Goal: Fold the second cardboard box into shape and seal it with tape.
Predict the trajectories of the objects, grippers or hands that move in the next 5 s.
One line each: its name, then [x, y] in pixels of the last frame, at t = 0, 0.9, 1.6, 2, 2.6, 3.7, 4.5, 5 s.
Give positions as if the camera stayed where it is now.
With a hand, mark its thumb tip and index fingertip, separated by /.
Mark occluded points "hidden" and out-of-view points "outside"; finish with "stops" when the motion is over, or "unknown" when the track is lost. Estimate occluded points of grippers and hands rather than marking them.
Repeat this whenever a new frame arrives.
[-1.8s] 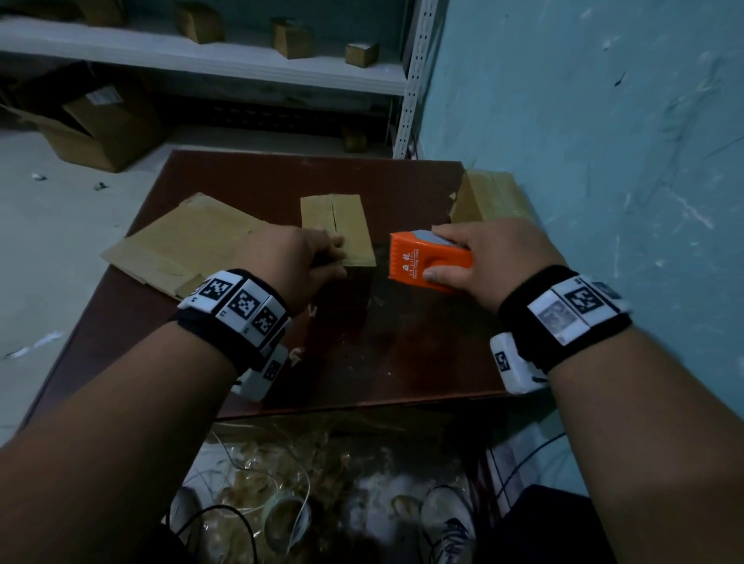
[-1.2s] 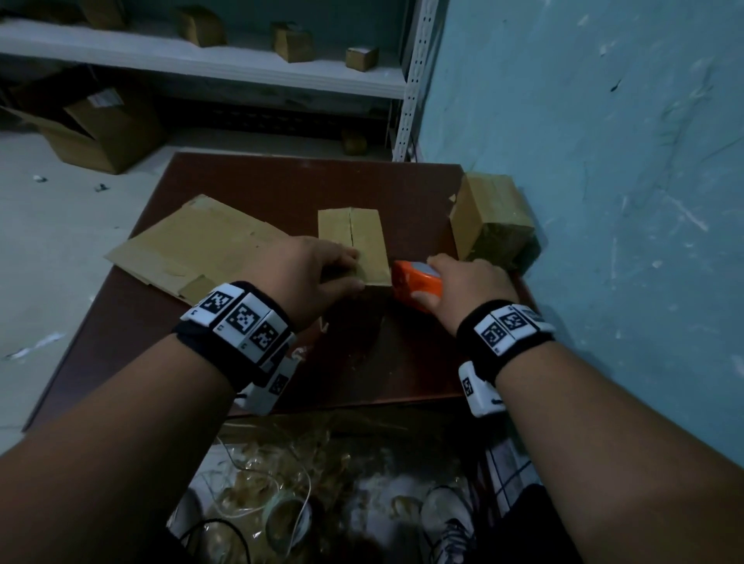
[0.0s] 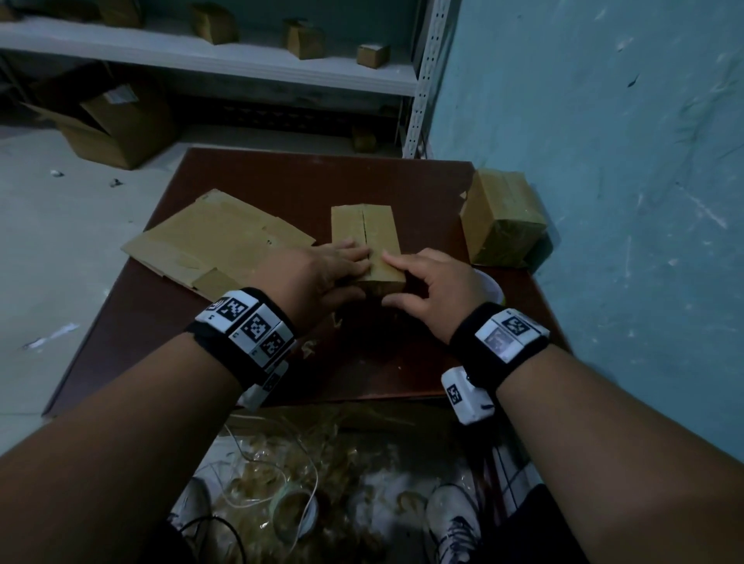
small cardboard box: [367, 250] [369, 252] [379, 260] [377, 263] [380, 262] [361, 243] [355, 251] [351, 247]
orange tape dispenser: [486, 286] [486, 286] [486, 286] [486, 286] [486, 286] [486, 286] [440, 279] [449, 262]
left hand: [351, 299]/[367, 265] [349, 295]/[368, 260] [356, 304]/[370, 248] [348, 303]/[343, 276] [360, 283]/[341, 293] [385, 275]/[347, 240] [365, 284]/[349, 240] [372, 285]/[371, 263]
right hand: [386, 295]/[384, 251] [407, 276]/[392, 236] [422, 240]/[401, 259] [403, 245]/[390, 260] [398, 244]/[390, 258] [390, 270]/[381, 284] [431, 291]/[451, 256] [443, 268]/[462, 231]

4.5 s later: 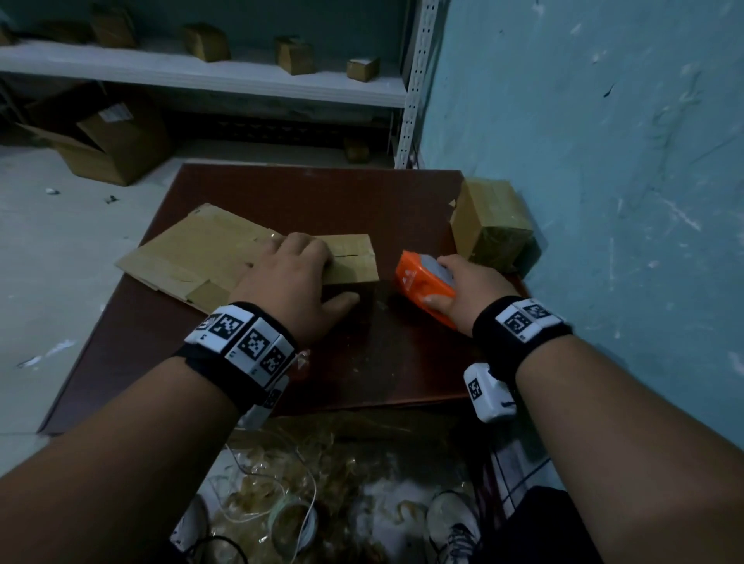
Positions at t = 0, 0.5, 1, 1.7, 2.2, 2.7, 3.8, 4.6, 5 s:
small cardboard box: [341, 263] [337, 259] [342, 260] [347, 294] [347, 294] [347, 294] [347, 294] [348, 262] [344, 262]
orange tape dispenser: [429, 286] [436, 269] [432, 262] [420, 262] [411, 275] [436, 274] [442, 291] [456, 287] [429, 282]
left hand: [356, 294]/[339, 251] [363, 294]/[361, 273] [375, 303]/[361, 290] [367, 240]/[368, 228] [367, 253]/[358, 261] [321, 262]/[319, 275] [299, 277]/[279, 276] [359, 304]/[371, 289] [359, 304]/[369, 291]
right hand: [422, 299]/[441, 263] [432, 275]/[450, 239] [433, 269]/[443, 234] [423, 280]/[419, 219] [411, 271]/[413, 231] [435, 273]/[435, 235] [435, 295]/[442, 257] [446, 289]/[452, 261] [421, 281]/[448, 271]

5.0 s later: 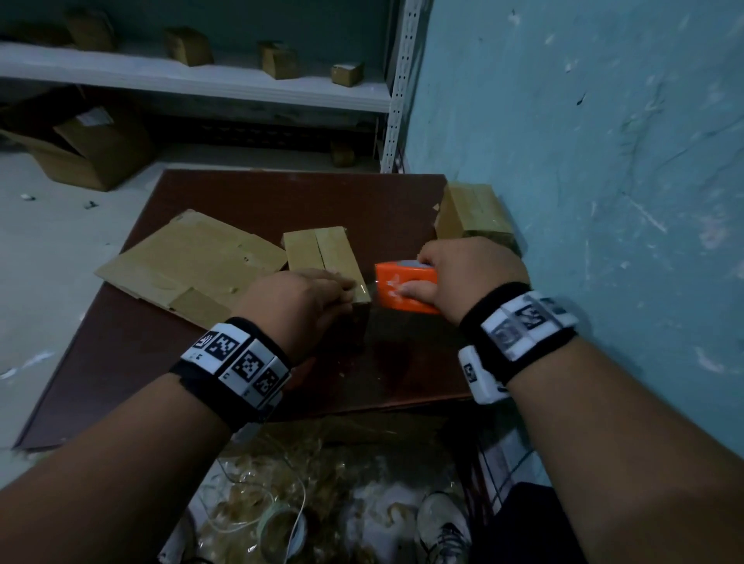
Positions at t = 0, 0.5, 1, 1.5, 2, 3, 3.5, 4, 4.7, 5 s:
small cardboard box: [327, 267] [330, 268] [331, 285] [333, 281] [335, 280] [340, 283] [335, 280] [332, 277] [332, 276] [337, 270]
orange tape dispenser: [410, 286] [401, 295] [429, 299] stops
left hand: [343, 309]/[354, 295] [345, 311]/[346, 281] [312, 285]/[288, 289] [305, 301]/[294, 312] [314, 306]/[308, 299] [320, 329]/[306, 302] [320, 322]/[304, 298] [333, 314]/[304, 297] [327, 325]/[305, 284] [308, 261]/[293, 266]
right hand: [405, 285]/[431, 274] [393, 297]/[418, 283] [375, 266]/[389, 293] [373, 274]/[390, 309] [382, 276]/[384, 296] [373, 308]/[355, 270] [362, 310]/[351, 274] [346, 307]/[349, 277] [341, 309]/[354, 275] [356, 278]/[381, 260]

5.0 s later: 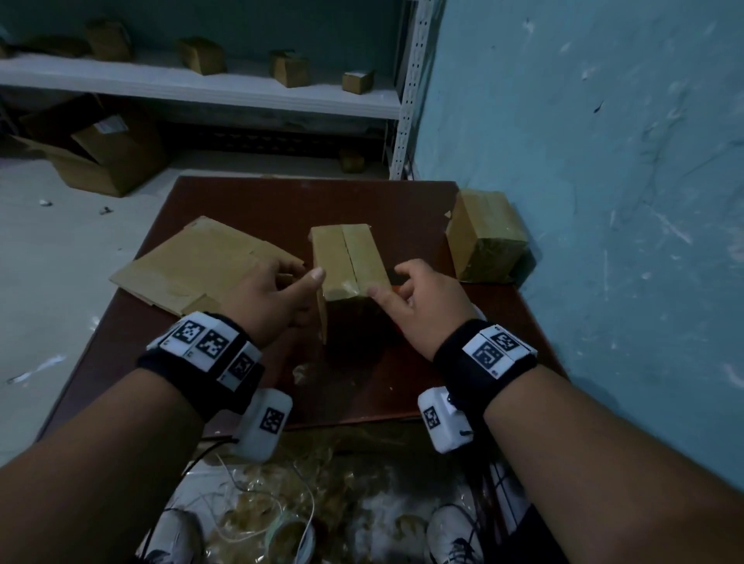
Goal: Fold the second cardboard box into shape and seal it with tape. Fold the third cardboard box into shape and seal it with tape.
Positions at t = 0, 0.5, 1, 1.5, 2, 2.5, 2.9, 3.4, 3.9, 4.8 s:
small cardboard box: [350, 279] [383, 229] [438, 211] [442, 225] [434, 230] stops
foldable cardboard box: [202, 266] [202, 266] [202, 266] [202, 266] [202, 266] [202, 266] [221, 275] [246, 274] [267, 262] [325, 279]
left hand: [320, 270]/[306, 275] [361, 238]/[352, 226] [435, 243]/[419, 218] [433, 268]/[429, 229] [372, 263]/[348, 225] [202, 256]/[189, 248] [165, 250]/[129, 256] [213, 277]/[184, 277] [227, 266]/[193, 258] [232, 243]/[256, 252]
right hand: [369, 288]/[393, 269] [405, 251]/[411, 239] [449, 239]/[466, 221] [445, 251]/[471, 237] [404, 239]/[417, 218] [291, 258]/[309, 252] [271, 269]/[300, 275] [283, 270]/[285, 278] [307, 273]/[304, 265] [417, 208]/[388, 238]

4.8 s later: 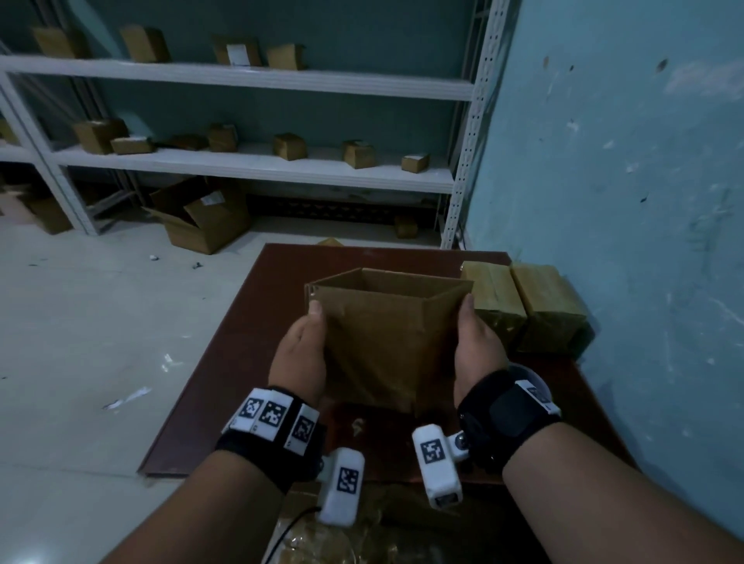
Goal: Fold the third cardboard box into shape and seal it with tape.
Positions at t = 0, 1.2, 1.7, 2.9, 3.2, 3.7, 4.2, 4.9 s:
orange tape dispenser: [529, 381] [529, 381] [529, 381] [529, 381] [529, 381] [484, 376] [477, 352] [414, 314]
foldable cardboard box: [387, 340] [403, 357] [400, 365] [401, 366] [402, 368] [402, 369] [403, 368] [402, 376]
left hand: [318, 305]/[334, 314] [359, 318]/[363, 298] [369, 347]/[368, 306] [376, 322]/[364, 330] [376, 326]/[365, 329] [376, 325]/[365, 329] [376, 325]/[365, 328] [366, 317]/[376, 324]
right hand: [474, 286]/[445, 306] [449, 308]/[430, 326] [414, 341]/[438, 323] [431, 320]/[424, 308] [448, 310]/[456, 308] [469, 369]/[489, 345] [478, 352]/[484, 331] [412, 273]/[413, 282]

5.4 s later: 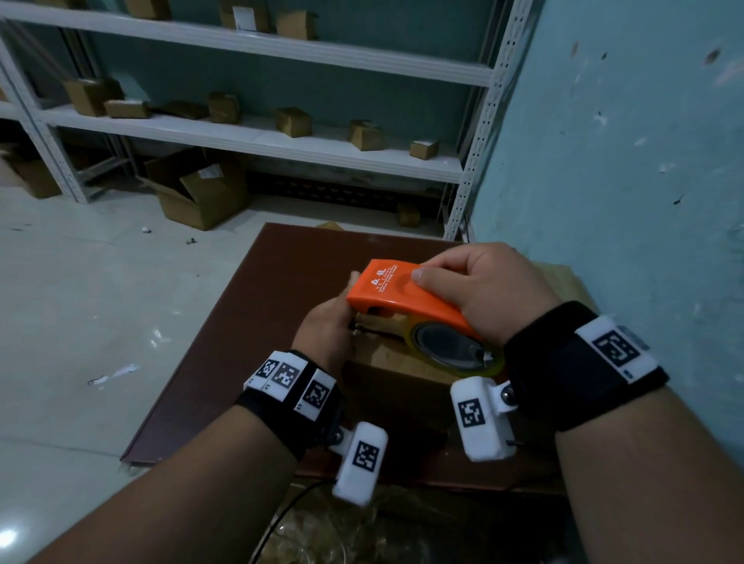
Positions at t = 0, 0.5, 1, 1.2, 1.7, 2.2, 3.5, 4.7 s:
orange tape dispenser: [424, 316] [424, 316] [394, 315] [383, 319] [375, 322] [380, 320] [541, 362] [532, 389]
foldable cardboard box: [401, 372] [395, 374] [384, 375] [378, 377] [375, 381] [376, 375] [427, 381] [412, 378]
left hand: [357, 269]/[386, 308] [362, 295]/[370, 308] [324, 313]/[336, 332] [326, 332]/[335, 349] [334, 341]/[330, 344] [391, 346]/[380, 326] [405, 363]/[413, 339] [395, 355]/[374, 311]
right hand: [408, 264]/[416, 280] [409, 264]/[416, 280] [381, 264]/[398, 286] [370, 271]/[387, 289] [368, 272]/[384, 291] [372, 269]/[390, 288] [517, 317]/[540, 332] [508, 352]/[526, 356]

